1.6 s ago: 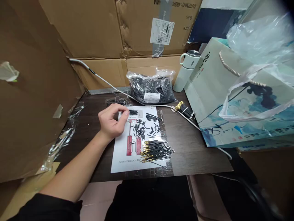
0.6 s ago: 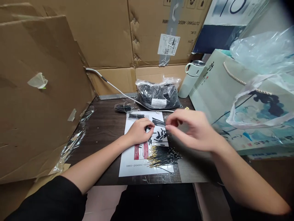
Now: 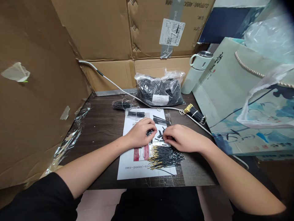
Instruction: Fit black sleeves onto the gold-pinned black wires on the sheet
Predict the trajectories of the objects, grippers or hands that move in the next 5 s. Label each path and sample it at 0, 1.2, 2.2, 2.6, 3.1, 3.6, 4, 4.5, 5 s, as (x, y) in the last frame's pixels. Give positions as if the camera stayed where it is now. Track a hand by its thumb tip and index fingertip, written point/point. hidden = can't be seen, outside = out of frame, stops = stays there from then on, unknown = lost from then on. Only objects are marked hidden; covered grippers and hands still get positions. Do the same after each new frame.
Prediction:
left hand: (156, 131)/(157, 133) (156, 123)/(156, 121) (158, 126)/(159, 126) (158, 126)/(159, 126) (158, 127)/(159, 124) (158, 127)/(158, 125) (158, 126)/(158, 125) (155, 126)/(155, 121) (151, 128)/(153, 127)
right hand: (168, 140)/(169, 144) (170, 124)/(169, 125) (169, 125)/(167, 127) (168, 125)/(167, 127) (168, 125)/(167, 127) (168, 125)/(167, 127) (168, 125)/(167, 127) (169, 121)/(167, 122) (167, 122)/(166, 123)

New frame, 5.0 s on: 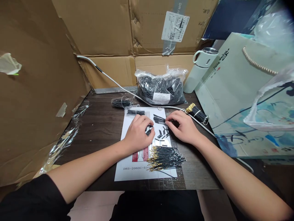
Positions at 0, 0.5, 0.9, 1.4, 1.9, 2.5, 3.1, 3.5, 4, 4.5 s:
left hand: (151, 127)/(153, 127) (152, 127)/(153, 127) (154, 129)/(156, 130) (154, 129)/(155, 130) (156, 124)/(156, 122) (156, 123)/(156, 121) (157, 126)/(158, 125) (157, 126)/(158, 125) (157, 126)/(158, 124) (156, 127)/(155, 120)
right hand: (168, 122)/(167, 123) (169, 151)/(172, 150) (172, 149)/(172, 151) (173, 147)/(175, 150) (174, 124)/(171, 124) (176, 122)/(173, 122) (172, 124)/(171, 126) stops

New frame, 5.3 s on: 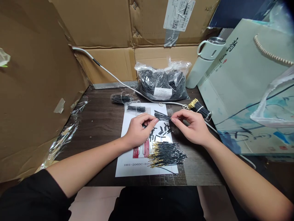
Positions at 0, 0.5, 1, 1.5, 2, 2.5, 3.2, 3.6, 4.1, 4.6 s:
left hand: (157, 120)/(157, 123) (151, 130)/(152, 130) (154, 127)/(156, 128) (155, 123)/(156, 123) (156, 123)/(156, 124) (157, 123)/(158, 123) (157, 123)/(157, 122) (155, 124)/(157, 122) (153, 136)/(157, 138) (159, 135)/(158, 137)

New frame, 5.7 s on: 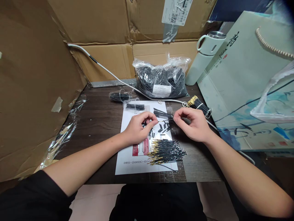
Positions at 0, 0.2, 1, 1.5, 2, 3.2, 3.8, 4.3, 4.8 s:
left hand: (157, 122)/(156, 122) (157, 122)/(156, 123) (157, 121)/(156, 122) (157, 121)/(156, 122) (158, 123)/(157, 121) (156, 122)/(155, 115) (159, 128)/(163, 128) (157, 126)/(157, 128) (157, 127)/(156, 128)
right hand: (175, 118)/(176, 122) (174, 118)/(175, 122) (173, 121)/(174, 124) (172, 121)/(173, 124) (171, 120)/(172, 123) (172, 117)/(172, 120) (170, 118)/(169, 118) (169, 141)/(168, 143) (167, 140)/(167, 142)

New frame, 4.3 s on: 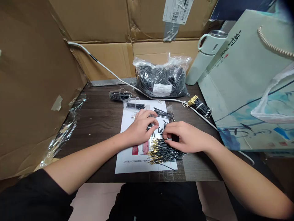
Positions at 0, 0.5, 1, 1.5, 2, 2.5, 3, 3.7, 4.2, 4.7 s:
black wire with gold pin: hidden hidden (162, 134) (167, 120) (166, 120) (166, 121) stops
left hand: (157, 126)/(157, 128) (157, 126)/(156, 128) (155, 120)/(155, 121) (156, 119)/(157, 117) (157, 120)/(158, 118) (158, 122)/(160, 121) stops
right hand: (168, 141)/(168, 142) (167, 139)/(167, 141) (167, 135)/(169, 139) (173, 123)/(171, 124) (172, 123)/(170, 124) (172, 124)/(169, 125) (170, 125)/(168, 126) stops

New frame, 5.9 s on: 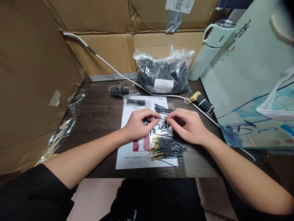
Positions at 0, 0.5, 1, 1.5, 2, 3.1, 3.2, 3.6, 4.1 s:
black wire with gold pin: (165, 118) (165, 119) (165, 118) (165, 115) (161, 110) hidden hidden hidden hidden
short black sleeve: (161, 118) (161, 119) (161, 118) (160, 114) (157, 110) hidden hidden hidden hidden
left hand: (159, 120)/(160, 119) (160, 120)/(160, 119) (159, 120)/(160, 119) (156, 119)/(157, 112) (157, 123)/(158, 123) (156, 119)/(157, 120) (157, 119)/(157, 119) stops
right hand: (169, 120)/(168, 123) (169, 120)/(168, 123) (170, 120)/(168, 122) (171, 117)/(169, 119) (167, 109)/(165, 111) (170, 132)/(172, 135) (170, 130)/(172, 133) (171, 130)/(173, 133) (173, 136)/(173, 140)

